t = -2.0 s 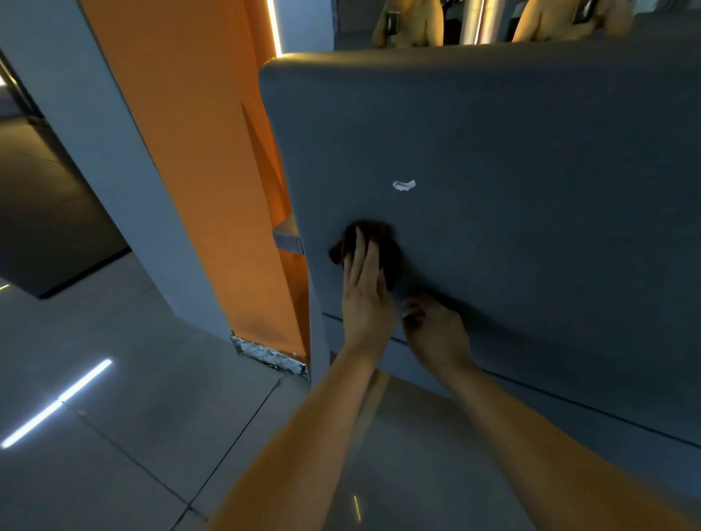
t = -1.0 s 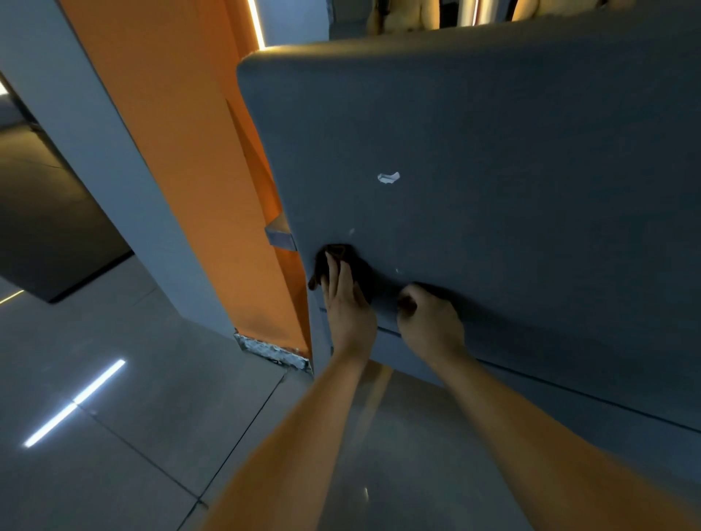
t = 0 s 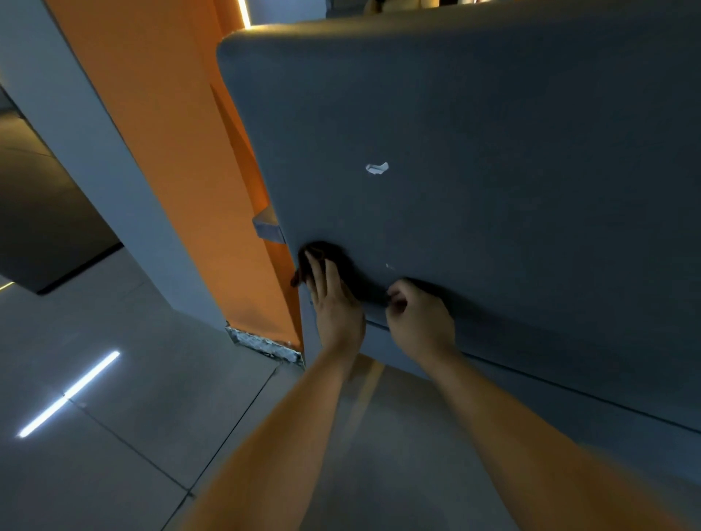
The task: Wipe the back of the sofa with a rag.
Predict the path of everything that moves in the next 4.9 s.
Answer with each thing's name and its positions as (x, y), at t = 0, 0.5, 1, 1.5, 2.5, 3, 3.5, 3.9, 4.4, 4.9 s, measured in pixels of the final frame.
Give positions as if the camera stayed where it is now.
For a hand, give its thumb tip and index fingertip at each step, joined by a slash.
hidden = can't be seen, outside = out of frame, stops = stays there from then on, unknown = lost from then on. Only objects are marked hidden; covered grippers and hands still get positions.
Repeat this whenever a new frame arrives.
dark reddish-brown rag: (322, 264) (318, 256) (306, 147) (246, 69) (509, 138) (339, 187) (334, 182) (439, 173) (458, 198) (356, 215)
left hand: (339, 287)/(325, 253) (342, 269)/(325, 255) (345, 150)/(303, 121) (308, 116)/(254, 50) (342, 157)/(328, 139) unknown
right hand: (395, 302)/(388, 292) (384, 303)/(383, 279) (377, 82)/(360, 17) (395, 105)/(367, 13) (539, 155)/(542, 106) (352, 185)/(348, 169) (356, 181)/(351, 166) (430, 200)/(466, 153) (458, 210)/(494, 178) (381, 217)/(393, 183)

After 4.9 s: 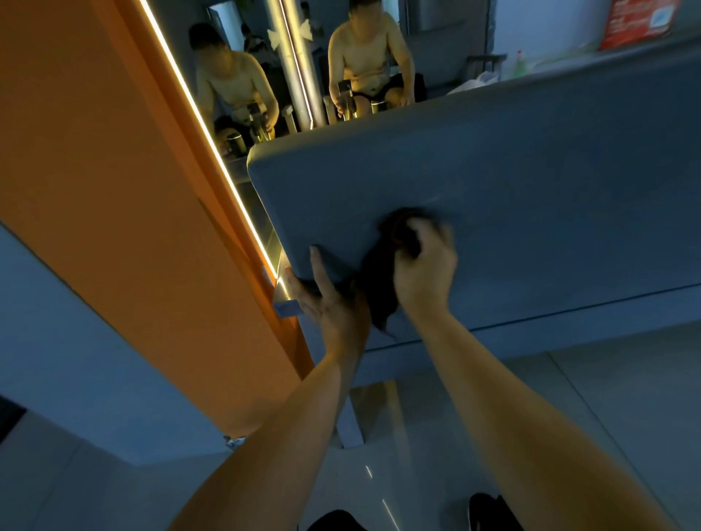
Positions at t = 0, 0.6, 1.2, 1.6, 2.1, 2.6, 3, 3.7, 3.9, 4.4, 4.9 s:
dark reddish-brown rag: (389, 256) (374, 265) (359, 253) (386, 233) (434, 206) (390, 239) (343, 260) (361, 294) (405, 264) (399, 317) (403, 304)
left hand: (358, 279)/(309, 246) (355, 297)/(313, 257) (349, 297)/(311, 254) (357, 287)/(315, 251) (354, 272)/(320, 229) (342, 288)/(317, 245) (353, 281)/(316, 247) (356, 304)/(321, 259) (367, 333)/(341, 286) (391, 348)/(362, 303) (386, 357)/(362, 305)
right hand: (412, 249)/(408, 222) (391, 263)/(384, 239) (374, 255)/(371, 225) (376, 240)/(388, 216) (437, 219)/(447, 189) (409, 232)/(407, 203) (356, 261)/(343, 240) (371, 292)/(364, 277) (429, 259)/(429, 232) (410, 308)/(402, 300) (416, 303)/(408, 286)

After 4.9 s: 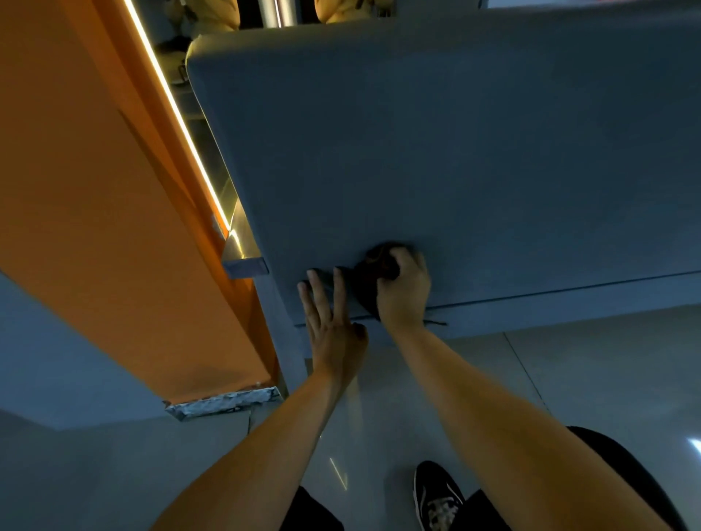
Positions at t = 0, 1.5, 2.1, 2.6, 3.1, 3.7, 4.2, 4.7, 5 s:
dark reddish-brown rag: (376, 274) (455, 243) (466, 135) (636, 89) outside outside outside outside outside
left hand: (351, 330)/(329, 271) (391, 302)/(381, 248) (455, 116)/(419, 152) (575, 98)/(598, 84) outside unknown
right hand: (390, 274)/(383, 254) (470, 247)/(474, 224) (505, 112)/(484, 115) outside outside outside outside outside outside

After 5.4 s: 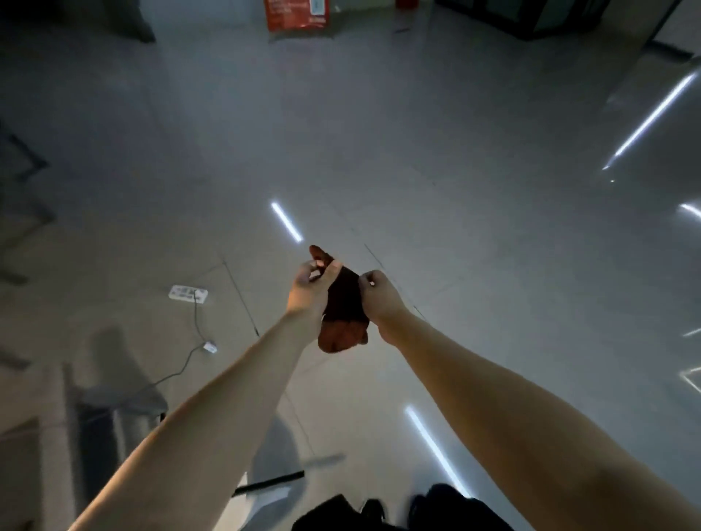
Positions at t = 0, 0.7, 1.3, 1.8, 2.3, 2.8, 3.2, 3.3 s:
dark reddish-brown rag: (343, 305) (224, 144) (86, 133) outside outside outside outside outside
left hand: (342, 260)/(331, 265) (210, 146)/(204, 134) (85, 130)/(68, 130) outside outside outside outside outside
right hand: (363, 279)/(357, 287) (219, 126)/(214, 133) (61, 111)/(63, 121) outside outside outside outside outside

